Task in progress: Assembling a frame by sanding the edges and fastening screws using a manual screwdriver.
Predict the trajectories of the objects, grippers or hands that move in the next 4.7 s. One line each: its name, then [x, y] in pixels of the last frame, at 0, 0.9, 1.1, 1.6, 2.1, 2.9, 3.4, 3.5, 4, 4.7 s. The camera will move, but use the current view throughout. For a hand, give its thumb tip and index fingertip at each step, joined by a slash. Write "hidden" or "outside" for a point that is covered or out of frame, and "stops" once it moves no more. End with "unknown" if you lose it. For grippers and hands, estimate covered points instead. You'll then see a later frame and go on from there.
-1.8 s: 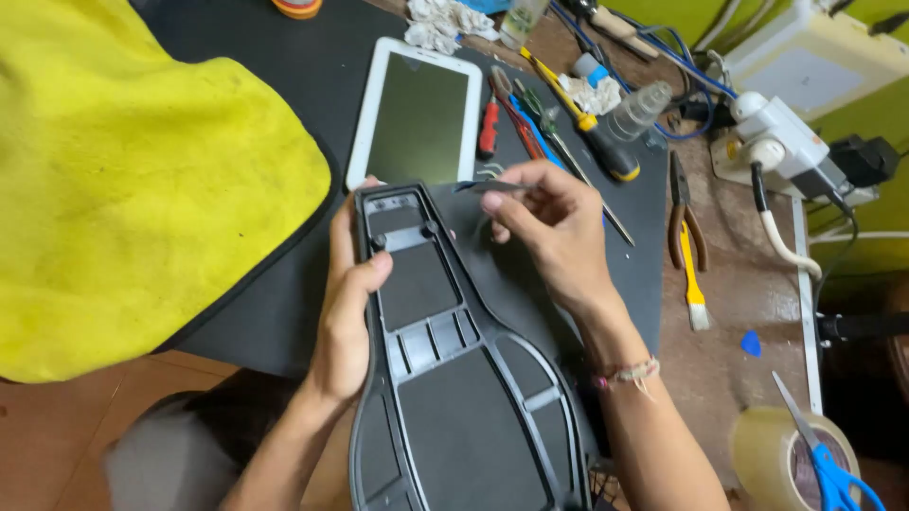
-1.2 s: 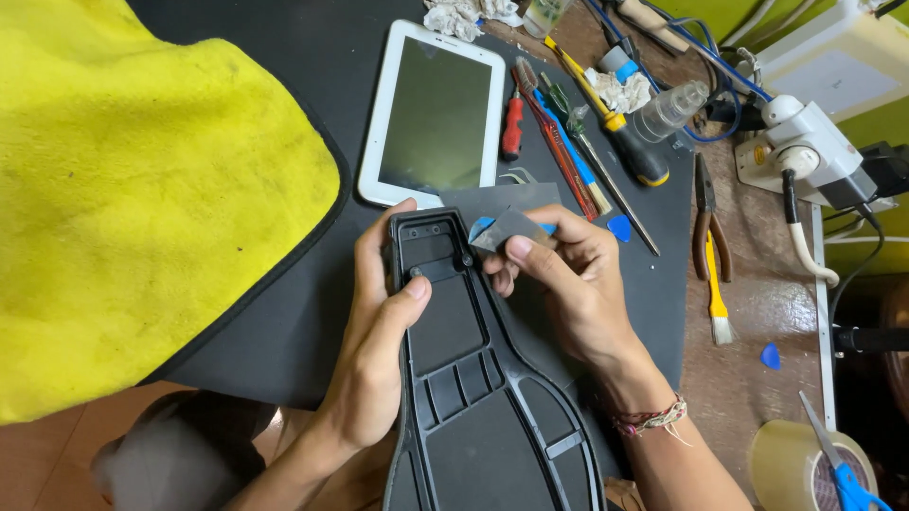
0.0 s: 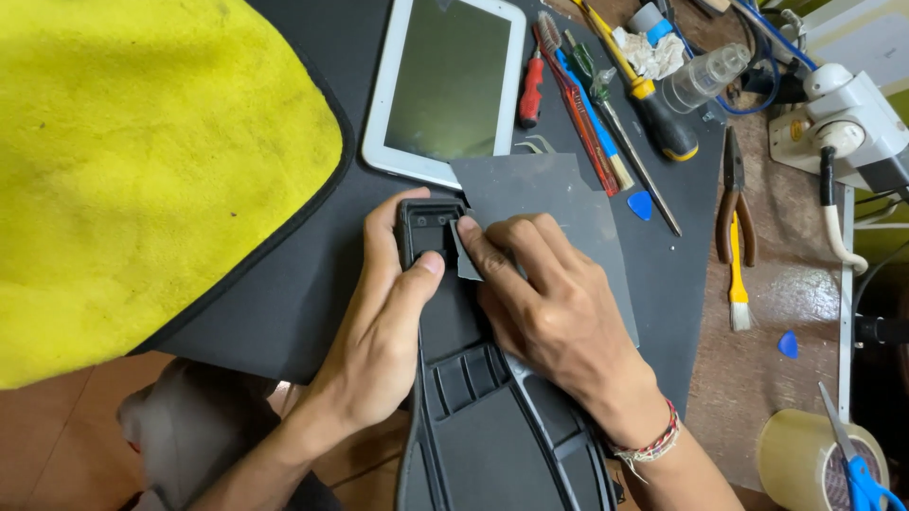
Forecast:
black plastic frame: [476, 390] [465, 392] [465, 389] [463, 391] [461, 390] [457, 385] [458, 386] [459, 386] [458, 385] [457, 393]
small folded sandpaper piece: [466, 250] [542, 236] [483, 269] [467, 260] [470, 263] [529, 240] [540, 247] [541, 247] [484, 265] [442, 293]
left hand: [425, 259]/[431, 202] [417, 264]/[429, 197] [414, 264]/[424, 198] [417, 265]/[422, 203] [413, 267]/[419, 203] [408, 265]/[414, 198] [409, 266]/[420, 195] [406, 258]/[423, 193] [402, 255]/[429, 200] [399, 253]/[432, 206]
right hand: [491, 259]/[466, 222] [555, 242]/[541, 220] [506, 282]/[483, 250] [498, 268]/[475, 240] [499, 268]/[477, 242] [540, 245]/[524, 228] [546, 249]/[539, 261] [547, 247]/[535, 254] [523, 275]/[477, 246] [464, 309]/[431, 281]

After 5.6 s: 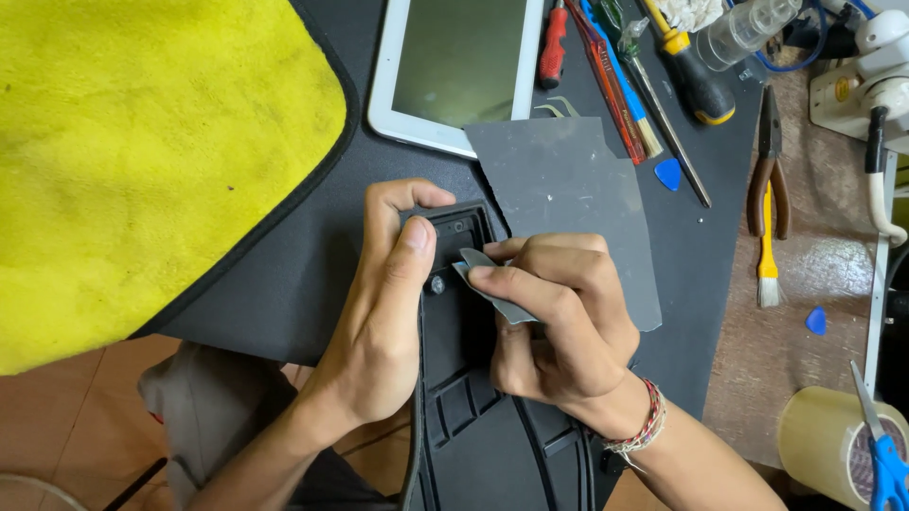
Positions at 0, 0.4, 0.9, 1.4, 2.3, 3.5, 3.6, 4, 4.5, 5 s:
small folded sandpaper piece: [491, 284] [457, 280] [478, 291] [450, 290] [471, 290] [447, 287] [448, 292] [445, 284] [485, 284] [443, 286]
right hand: [524, 292]/[486, 275] [487, 289]/[441, 269] [525, 302]/[471, 286] [480, 298]/[441, 271] [528, 286]/[476, 273] [470, 305]/[439, 277] [472, 308]/[439, 285] [468, 291]/[434, 265] [522, 289]/[482, 269] [468, 306]/[433, 283]

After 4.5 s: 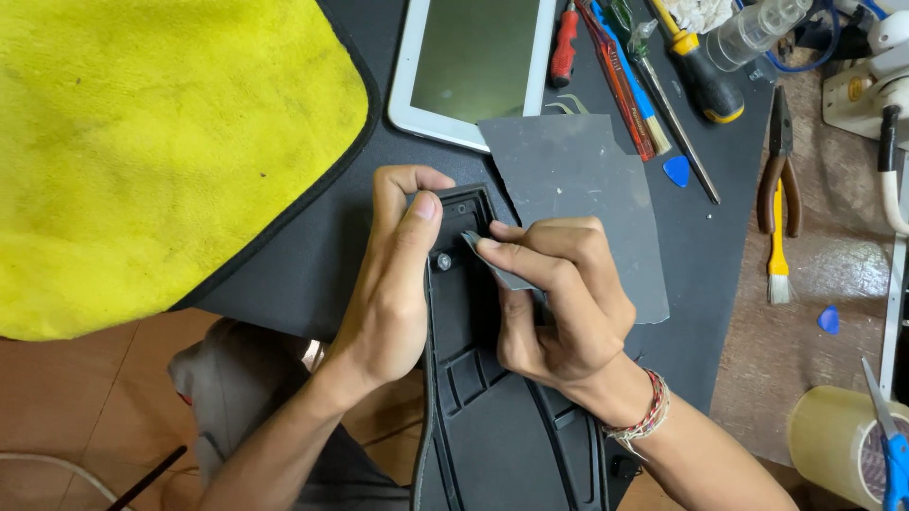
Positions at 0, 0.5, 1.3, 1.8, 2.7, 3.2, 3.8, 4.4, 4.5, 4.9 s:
small folded sandpaper piece: [494, 263] [455, 264] [512, 246] [525, 235] [458, 276] [554, 216] [485, 242] [474, 243] stops
left hand: [415, 202]/[446, 198] [419, 205]/[450, 200] [415, 201]/[443, 198] [418, 202]/[446, 199] [415, 200]/[439, 201] [397, 196]/[439, 194] [403, 199]/[460, 207] [404, 195]/[446, 225] [401, 200]/[452, 220] [399, 197]/[445, 224]
right hand: [529, 268]/[492, 248] [479, 282]/[446, 261] [518, 246]/[493, 237] [533, 238]/[512, 234] [480, 304]/[443, 273] [553, 214]/[553, 204] [510, 260]/[486, 235] [503, 252]/[478, 227] stops

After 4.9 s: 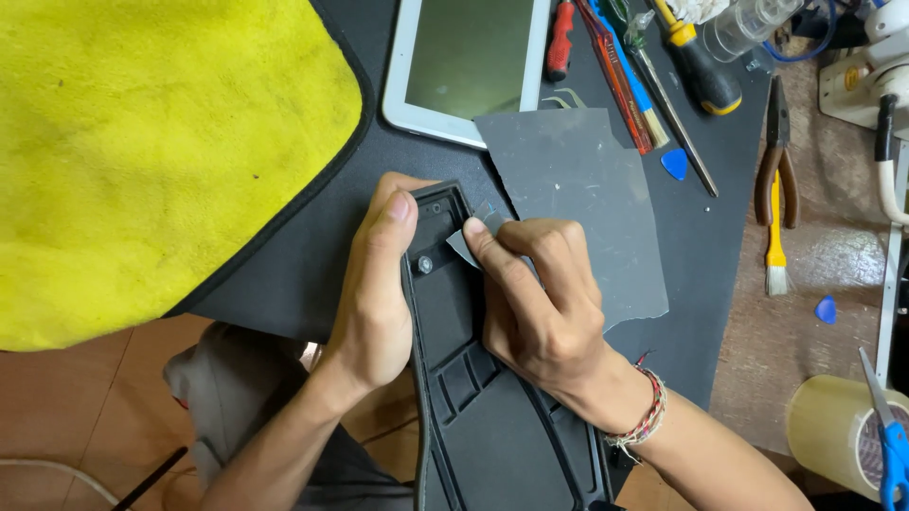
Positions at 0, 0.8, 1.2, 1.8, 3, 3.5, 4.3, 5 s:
black plastic frame: [469, 378] [472, 384] [470, 386] [468, 386] [470, 381] [470, 388] [466, 376] [453, 364]
small folded sandpaper piece: [473, 238] [474, 242] [474, 248] [472, 250] [507, 245] [479, 249] [533, 236] [479, 264]
left hand: [396, 198]/[443, 224] [400, 199]/[442, 229] [400, 197]/[442, 227] [397, 199]/[443, 224] [401, 197]/[446, 222] [402, 198]/[447, 228] [391, 198]/[454, 215] [381, 215]/[450, 202]
right hand: [502, 248]/[475, 228] [501, 248]/[477, 227] [500, 255]/[476, 237] [506, 253]/[480, 241] [522, 236]/[508, 229] [520, 248]/[481, 238] [539, 241]/[530, 221] [511, 270]/[484, 249]

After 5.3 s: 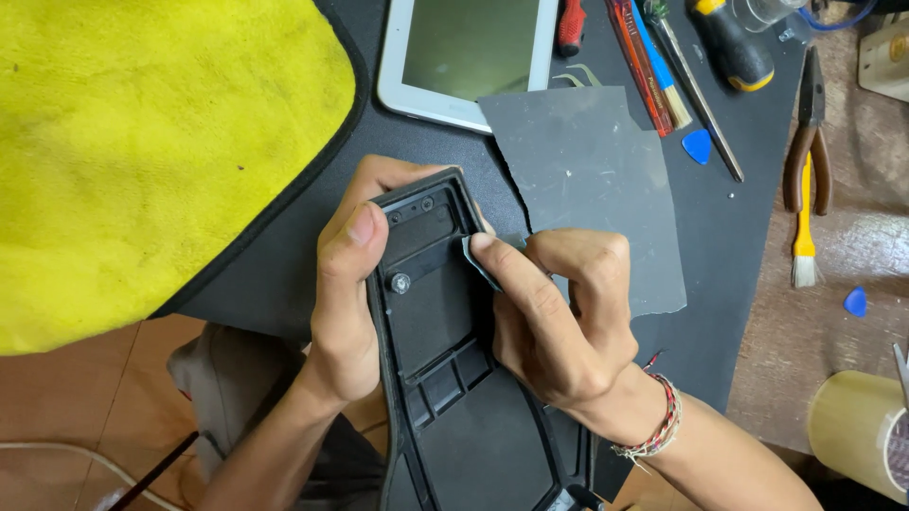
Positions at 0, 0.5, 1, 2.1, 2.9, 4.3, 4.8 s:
black plastic frame: [454, 380] [454, 385] [450, 388] [429, 349] [434, 337] [447, 331] [471, 333]
small folded sandpaper piece: [480, 261] [544, 275] [574, 248] [535, 225] [516, 230] [563, 241] [563, 241]
left hand: [374, 211]/[451, 197] [382, 215]/[454, 201] [370, 201]/[474, 195] [435, 197]/[480, 186] [403, 205]/[449, 193] [547, 237]/[510, 193] [546, 240]/[505, 189]
right hand: [519, 257]/[491, 237] [524, 253]/[496, 245] [586, 244]/[562, 241] [587, 192]/[596, 174] [572, 214]/[572, 231] [615, 153]/[628, 139] [610, 143]/[612, 120]

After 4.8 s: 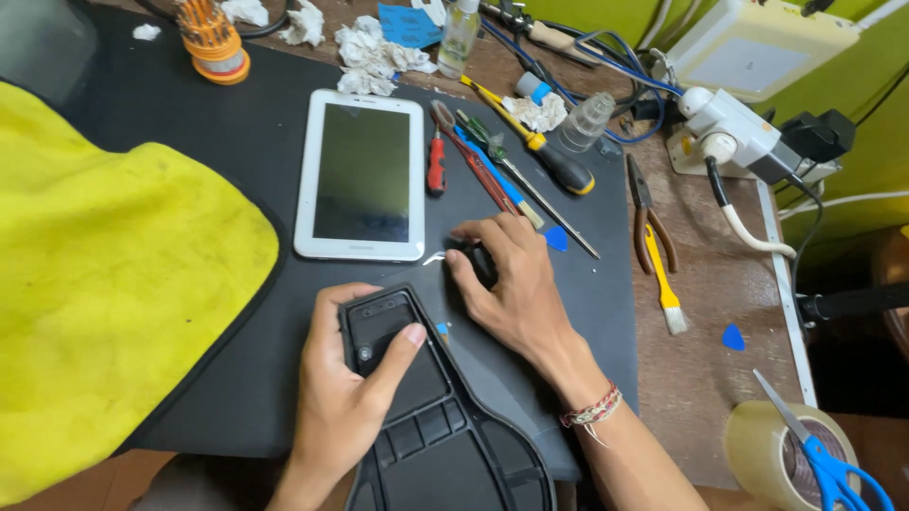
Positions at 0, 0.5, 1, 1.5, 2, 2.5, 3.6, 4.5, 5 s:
black plastic frame: [419, 423] [404, 401] [399, 371] [425, 369] [453, 348] [435, 331] stops
small red screwdriver: [436, 163] [436, 163] [492, 222] [497, 273] [516, 260] [443, 180] hidden [568, 232] [569, 242]
orange screwdriver bit holder: [213, 43] [213, 43] [213, 43] [213, 43] [213, 43] [213, 43] [296, 86] [489, 206] [489, 210]
left hand: [412, 330]/[379, 298] [382, 304]/[354, 266] [413, 255]/[391, 219] [421, 261]/[396, 229] [457, 263]/[418, 196] [342, 191]/[299, 122] [306, 94]/[287, 17] [478, 228]/[510, 166] [485, 227]/[501, 178]
right hand: [454, 252]/[455, 236] [430, 201]/[424, 157] [515, 214]/[483, 200] [517, 260]/[484, 268] [532, 247]/[508, 291] [433, 166]/[416, 182] [355, 47]/[336, 68] [522, 212]/[530, 185] [526, 218]/[530, 210]

